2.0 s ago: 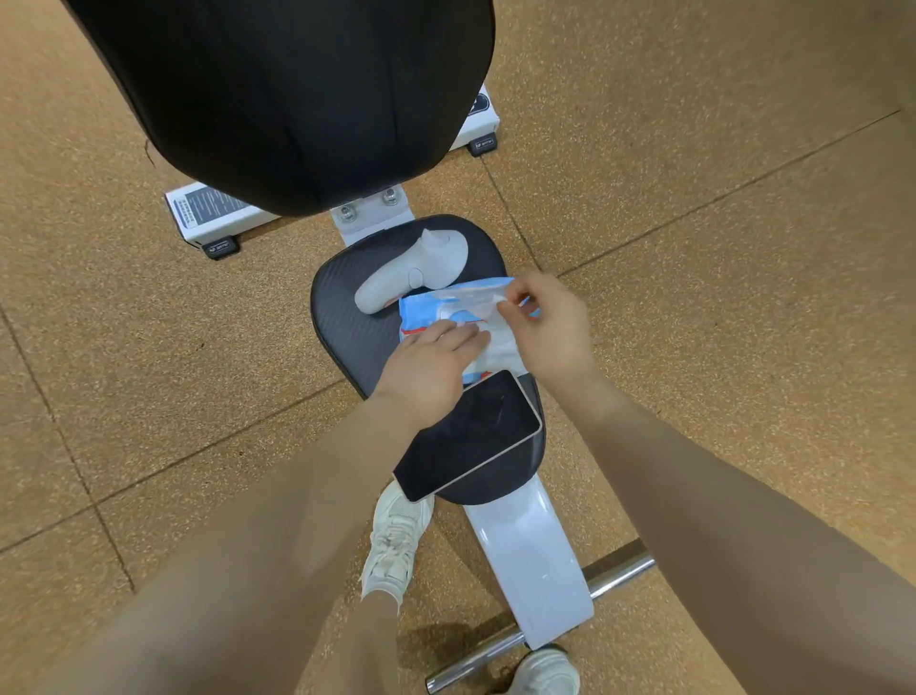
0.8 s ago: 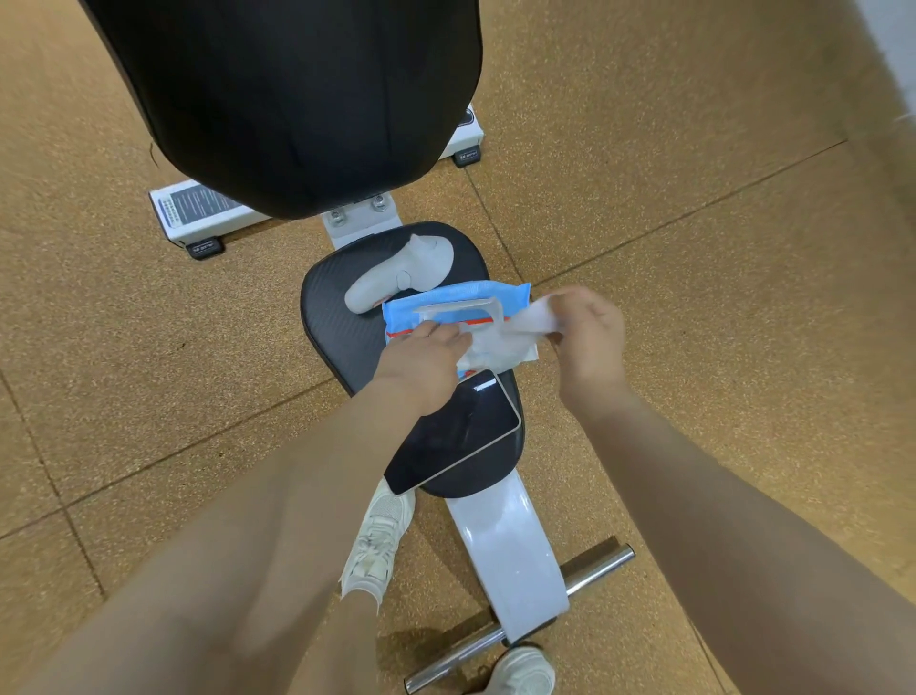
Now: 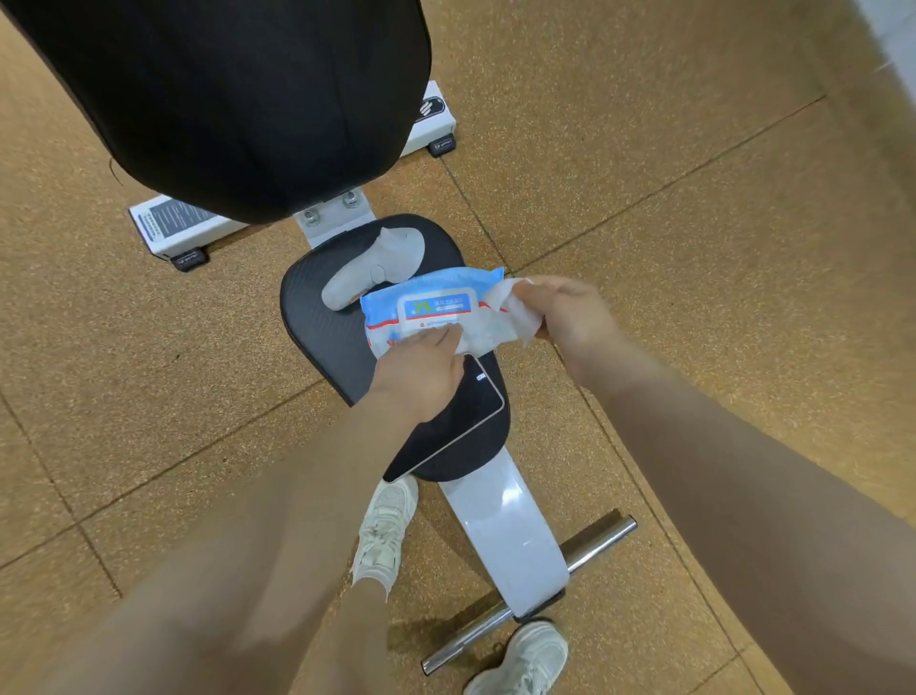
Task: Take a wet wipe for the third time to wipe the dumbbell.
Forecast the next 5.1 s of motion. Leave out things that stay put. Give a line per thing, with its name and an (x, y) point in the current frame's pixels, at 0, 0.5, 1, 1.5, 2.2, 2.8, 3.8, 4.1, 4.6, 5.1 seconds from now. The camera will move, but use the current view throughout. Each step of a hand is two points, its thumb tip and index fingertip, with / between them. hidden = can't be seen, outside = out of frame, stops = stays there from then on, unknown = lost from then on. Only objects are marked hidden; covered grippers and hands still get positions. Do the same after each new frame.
white wet wipe: (512, 307) (640, 378) hidden hidden hidden outside outside outside outside outside
blue and white wet wipe pack: (435, 314) (461, 305) (461, 305) (461, 305) hidden hidden hidden hidden hidden hidden
left hand: (458, 352)/(456, 322) (616, 319)/(613, 343) unknown
right hand: (514, 288)/(505, 295) (664, 333)/(666, 333) unknown

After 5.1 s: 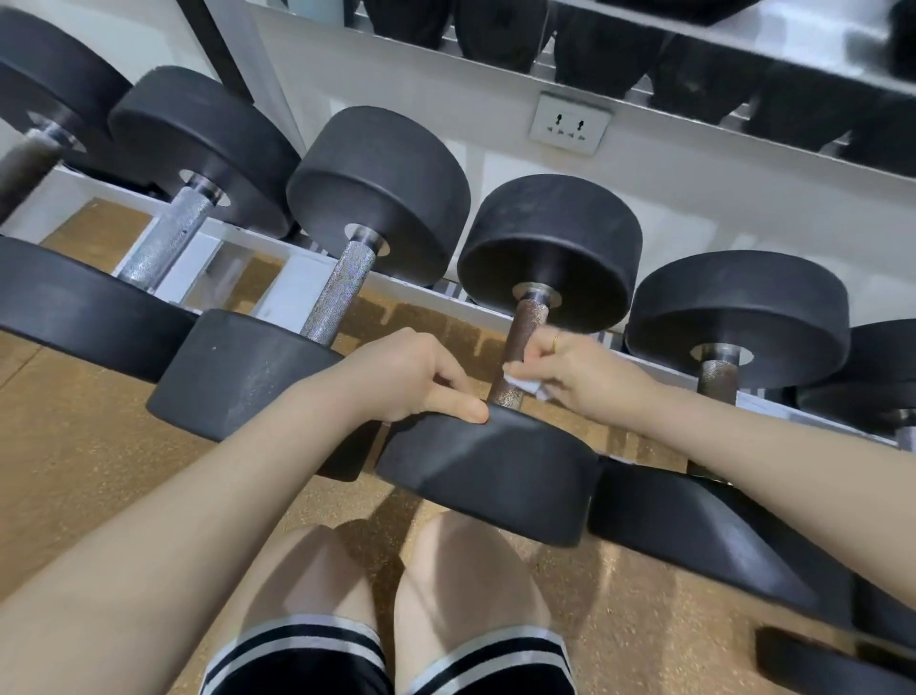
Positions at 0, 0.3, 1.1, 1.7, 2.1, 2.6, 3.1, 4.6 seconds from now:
white wet wipe: (524, 383) (553, 358) (544, 337) (527, 354) (515, 325) (494, 352) (495, 366) (541, 355)
right hand: (527, 374)/(504, 373) (565, 343)/(556, 336) (541, 344)/(533, 330) (517, 353)/(510, 347) (528, 326)/(513, 325) (531, 363)/(515, 363) (506, 361)/(500, 365) (538, 365)/(526, 348)

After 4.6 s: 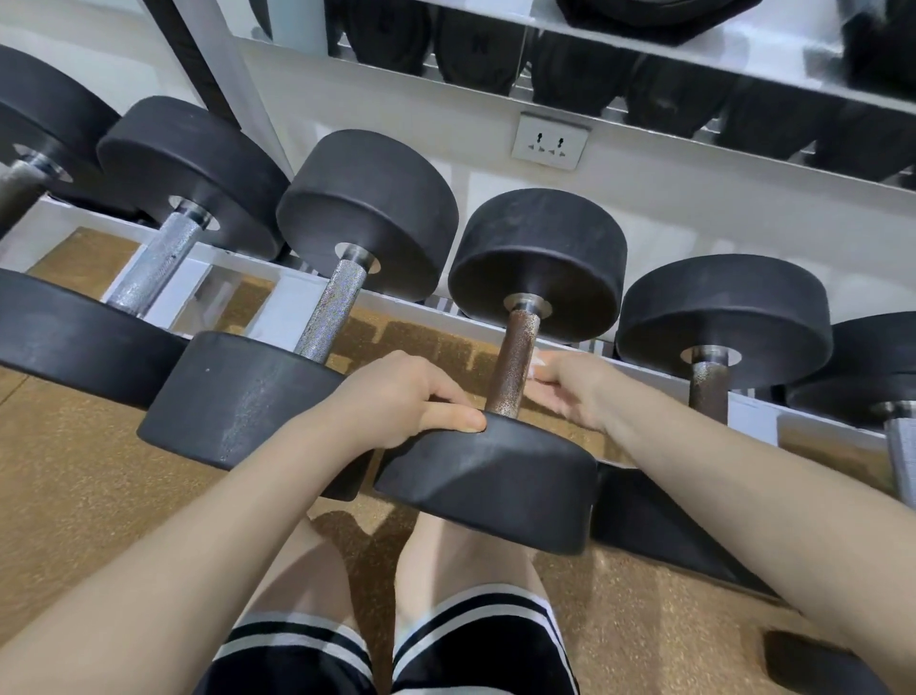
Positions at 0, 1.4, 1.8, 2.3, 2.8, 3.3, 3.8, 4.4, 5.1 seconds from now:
white wet wipe: (535, 365) (493, 369) (500, 380) (511, 397) (659, 426) (780, 458) (826, 445) (801, 376) (706, 400)
left hand: (485, 418)/(480, 420) (492, 420)/(481, 416) (491, 418)/(474, 420) (489, 416)/(469, 423) (677, 479)/(705, 371) (763, 415)/(770, 435) (797, 415)/(803, 422) (775, 476)/(747, 469) (769, 500)/(748, 500)
right hand: (533, 375)/(519, 359) (517, 372)/(502, 374) (475, 408)/(483, 424) (514, 380)/(493, 394) (647, 409)/(638, 392) (834, 437)/(798, 431) (868, 417)/(794, 412) (821, 370)/(820, 369) (725, 409)/(697, 394)

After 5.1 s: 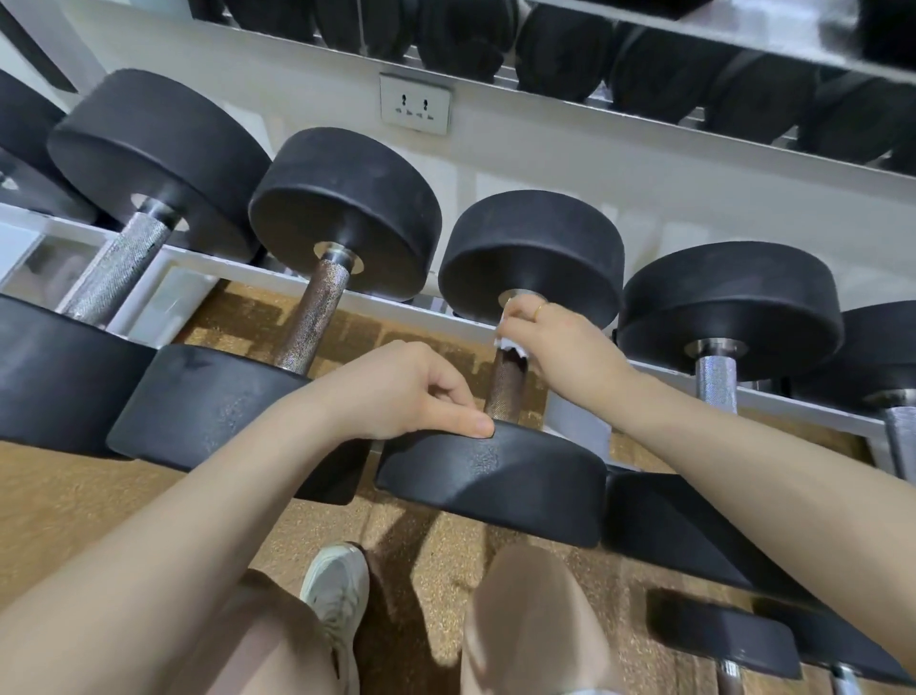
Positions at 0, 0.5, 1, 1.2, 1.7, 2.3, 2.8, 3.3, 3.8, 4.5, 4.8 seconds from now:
white wet wipe: (510, 344) (505, 370) (503, 411) (504, 383) (506, 319) (546, 339) (543, 359) (535, 402) (485, 387) (491, 403) (562, 352)
right hand: (525, 352)/(502, 338) (510, 361)/(497, 369) (513, 403)/(488, 417) (518, 316)/(495, 319) (535, 323)/(509, 324) (542, 341)/(542, 332) (538, 366)/(523, 354) (534, 404)/(526, 390) (489, 381)/(484, 381) (497, 388)/(479, 406) (579, 352)/(561, 344)

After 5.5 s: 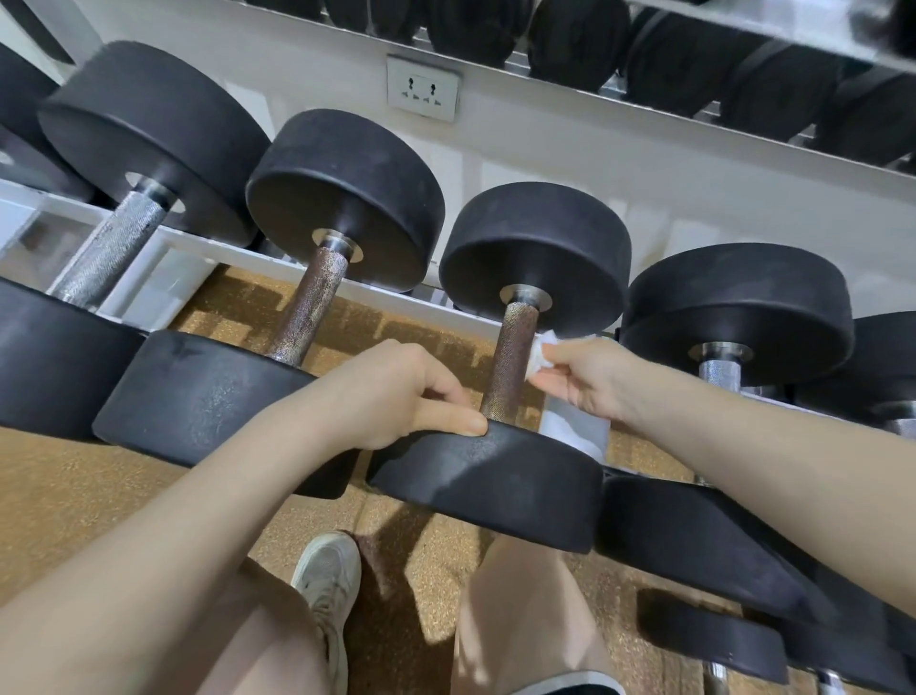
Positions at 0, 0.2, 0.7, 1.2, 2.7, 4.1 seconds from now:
white wet wipe: (541, 355) (541, 346) (532, 343) (464, 380) (538, 370) (758, 392)
left hand: (491, 424)/(485, 427) (489, 422)/(481, 424) (489, 422)/(486, 427) (489, 426)/(486, 426) (509, 432)/(504, 399) (742, 428)/(715, 413)
right hand: (535, 350)/(536, 350) (537, 343)/(532, 340) (529, 350)/(530, 357) (486, 411)/(475, 421) (550, 370)/(518, 361) (763, 372)/(788, 384)

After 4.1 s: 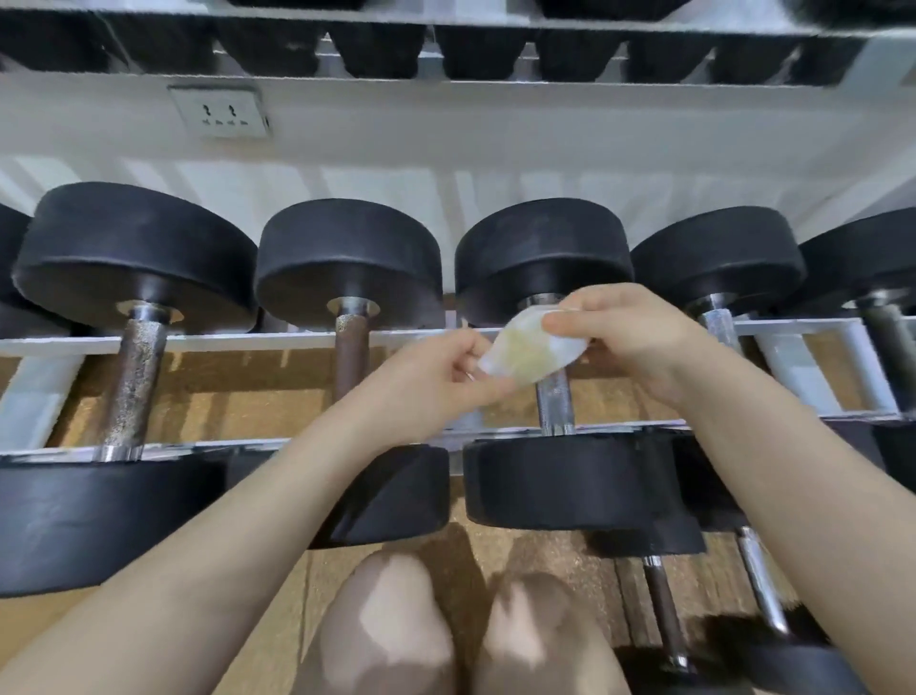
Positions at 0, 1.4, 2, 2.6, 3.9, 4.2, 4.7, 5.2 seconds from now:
white wet wipe: (530, 347) (548, 315) (545, 337) (569, 352) (532, 311) (545, 421) (555, 431) (579, 398)
left hand: (518, 384)/(503, 375) (557, 461)/(545, 434) stops
right hand: (536, 326)/(550, 333) (598, 345)/(560, 311) (588, 353)/(536, 320) (567, 351)/(563, 333) (569, 326)/(532, 296) (560, 405)/(537, 414) (558, 408)/(536, 425) (598, 401)/(567, 394)

